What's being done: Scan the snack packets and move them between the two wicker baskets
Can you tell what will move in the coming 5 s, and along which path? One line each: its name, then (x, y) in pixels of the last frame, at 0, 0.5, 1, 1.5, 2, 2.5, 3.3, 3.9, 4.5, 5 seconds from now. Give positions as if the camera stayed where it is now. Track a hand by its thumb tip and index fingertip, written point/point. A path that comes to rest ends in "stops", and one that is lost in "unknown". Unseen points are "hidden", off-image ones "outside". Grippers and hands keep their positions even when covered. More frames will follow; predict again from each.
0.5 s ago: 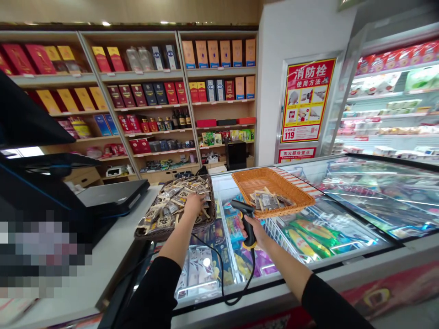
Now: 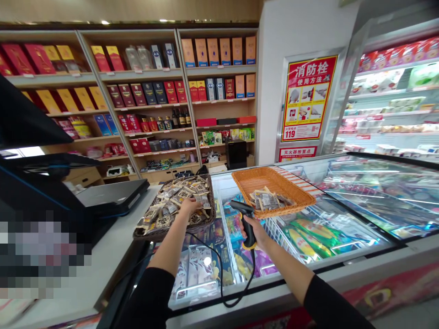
black and yellow barcode scanner: (246, 218) (244, 215) (237, 217) (268, 211) (289, 207) (272, 202) (256, 202) (254, 203) (233, 208) (238, 204)
orange wicker basket: (272, 191) (272, 191) (272, 191) (272, 191) (272, 191) (262, 184) (249, 186) stops
clear snack packet: hidden (211, 193) (215, 196) (220, 192) (259, 196) (252, 194) hidden hidden hidden hidden
clear snack packet: hidden hidden hidden hidden hidden hidden (206, 181) (206, 178) (212, 193) (213, 192)
right hand: (243, 216)/(242, 220) (241, 221)/(242, 224) (234, 225)/(236, 226) (264, 214)/(266, 217) (288, 205)/(285, 206) (271, 200)/(270, 203) (257, 201)/(254, 206) (253, 203)/(252, 205) (233, 216)/(235, 218) (238, 212)/(240, 217)

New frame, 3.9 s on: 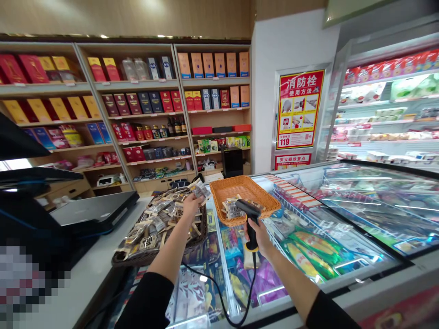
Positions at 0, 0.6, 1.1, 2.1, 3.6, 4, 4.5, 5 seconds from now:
black and yellow barcode scanner: (250, 218) (226, 224) (232, 220) (273, 211) (241, 223) (240, 220) (233, 222) (234, 222)
clear snack packet: (199, 190) (204, 207) (205, 206) (235, 205) hidden hidden hidden hidden
clear snack packet: hidden hidden hidden hidden (184, 212) (199, 201) (210, 201) (210, 202)
left hand: (202, 196)/(202, 195) (208, 210)/(208, 209) (208, 210)/(207, 208) (228, 199)/(225, 194) (180, 217)/(186, 214) (200, 203)/(191, 189) (211, 202)/(205, 202) (211, 203)/(205, 203)
right hand: (248, 218)/(247, 220) (226, 233)/(229, 235) (232, 229)/(234, 234) (276, 210)/(270, 215) (240, 222)/(238, 226) (238, 225)/(238, 228) (231, 230)/(234, 235) (231, 230)/(233, 235)

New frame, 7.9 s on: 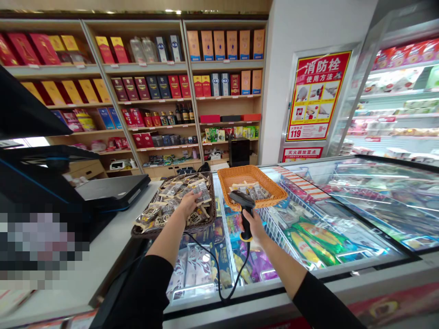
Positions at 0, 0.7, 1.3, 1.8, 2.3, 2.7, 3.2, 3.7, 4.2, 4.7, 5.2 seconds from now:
black and yellow barcode scanner: (244, 209) (233, 209) (232, 210) (272, 201) (273, 203) (252, 207) (240, 212) (233, 210) (238, 209) (275, 204) (275, 204)
clear snack packet: (201, 192) (211, 191) (209, 190) (230, 183) (242, 191) hidden hidden hidden hidden hidden hidden
clear snack packet: hidden hidden hidden hidden hidden hidden (199, 185) (212, 192) (212, 192) (252, 186) (243, 191)
left hand: (204, 193)/(203, 191) (211, 194)/(210, 192) (210, 193)/(205, 193) (230, 187)/(227, 185) (242, 196)/(235, 192) (191, 195)/(185, 192) (199, 190)/(197, 188) (214, 194)/(208, 197) (214, 194)/(208, 197) (252, 192)/(249, 191) (238, 190)/(232, 190)
right hand: (243, 210)/(243, 215) (231, 219)/(234, 224) (231, 219)/(233, 223) (275, 201)/(268, 202) (276, 201)/(270, 204) (254, 205)/(248, 208) (241, 208)/(239, 218) (231, 217)/(233, 222) (239, 213)/(238, 217) (280, 202)/(272, 211) (278, 202)/(272, 210)

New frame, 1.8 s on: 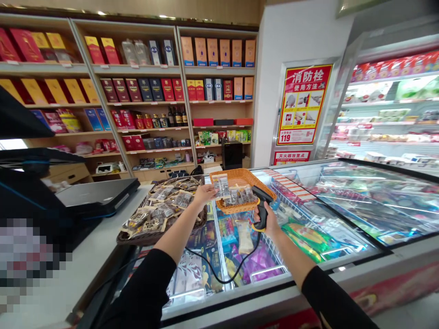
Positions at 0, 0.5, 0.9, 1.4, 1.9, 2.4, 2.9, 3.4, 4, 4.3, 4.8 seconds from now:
black and yellow barcode scanner: (261, 203) (263, 205) (242, 210) (230, 215) (223, 213) (229, 212) (265, 206) (264, 206) (233, 215) stops
clear snack packet: (221, 186) (233, 194) hidden hidden hidden hidden hidden hidden hidden hidden hidden
clear snack packet: hidden hidden hidden (190, 188) (203, 196) (203, 195) (243, 189) (234, 194) hidden hidden hidden
left hand: (221, 190)/(218, 188) (233, 200)/(227, 195) (182, 199)/(176, 196) (190, 193)/(188, 192) (205, 198)/(199, 201) (205, 198)/(200, 201) (243, 195)/(240, 194) (229, 193)/(223, 193) (183, 208)/(172, 206) (181, 199)/(176, 196) (181, 207)/(180, 202)
right hand: (264, 203)/(258, 204) (265, 203)/(259, 207) (244, 208)/(238, 211) (231, 211)/(230, 221) (221, 221)/(224, 225) (229, 216)/(229, 220) (269, 204)/(262, 213) (267, 204)/(261, 213) (234, 212)/(230, 221) unknown

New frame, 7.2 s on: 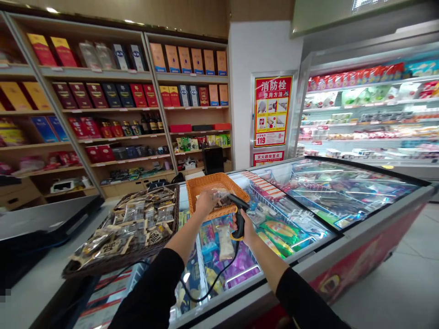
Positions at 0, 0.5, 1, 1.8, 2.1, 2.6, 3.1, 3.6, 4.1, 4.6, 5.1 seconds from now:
black and yellow barcode scanner: (239, 211) (205, 219) (203, 224) (197, 222) (196, 222) (246, 208) (241, 208) (225, 214) (207, 223) (208, 223) (201, 226)
clear snack packet: hidden (134, 211) (133, 200) (174, 206) (174, 207) (212, 195) (217, 197) hidden hidden hidden hidden
clear snack packet: hidden hidden hidden hidden hidden hidden hidden hidden (144, 217) (165, 199) (176, 209)
left hand: (219, 198)/(217, 192) (139, 215)/(129, 212) (136, 207)/(137, 206) (176, 210)/(175, 214) (175, 210)/(174, 215) (206, 200)/(205, 202) (217, 205)/(214, 206) (164, 207)/(163, 207) (152, 222)/(141, 215) (163, 200)/(163, 201) (174, 206)/(172, 208)
right hand: (241, 208)/(237, 218) (205, 219)/(204, 222) (203, 221)/(201, 227) (195, 232)/(198, 235) (195, 232)/(198, 235) (247, 206)/(242, 210) (244, 205)/(238, 212) (226, 211)/(224, 220) (208, 220)/(204, 225) (207, 222)/(206, 228) (199, 233)/(201, 235)

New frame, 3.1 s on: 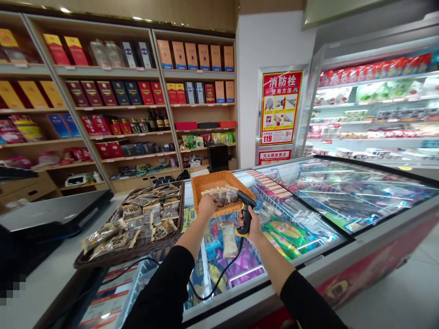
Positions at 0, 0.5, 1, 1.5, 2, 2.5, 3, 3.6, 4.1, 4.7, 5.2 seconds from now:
black and yellow barcode scanner: (246, 207) (229, 213) (211, 222) (212, 221) (205, 224) (205, 222) (204, 222) (205, 224) (239, 208) (235, 211) (205, 223)
clear snack packet: hidden hidden (149, 213) (170, 196) (181, 206) (181, 207) (179, 206) (178, 205) (210, 200) (207, 200) hidden
left hand: (221, 203)/(218, 204) (169, 203)/(168, 203) (157, 218)/(147, 211) (168, 197)/(167, 198) (179, 203)/(177, 205) (178, 203)/(177, 205) (176, 203)/(175, 205) (174, 203)/(174, 204) (204, 202)/(205, 198) (189, 204)/(184, 202) (165, 239)/(167, 225)
right hand: (249, 205)/(243, 211) (230, 210)/(228, 219) (213, 219)/(208, 223) (212, 221)/(210, 227) (203, 231)/(205, 233) (203, 230)/(204, 232) (203, 231)/(204, 233) (204, 231)/(205, 233) (241, 206)/(235, 211) (236, 209)/(232, 215) (205, 221)/(203, 229)

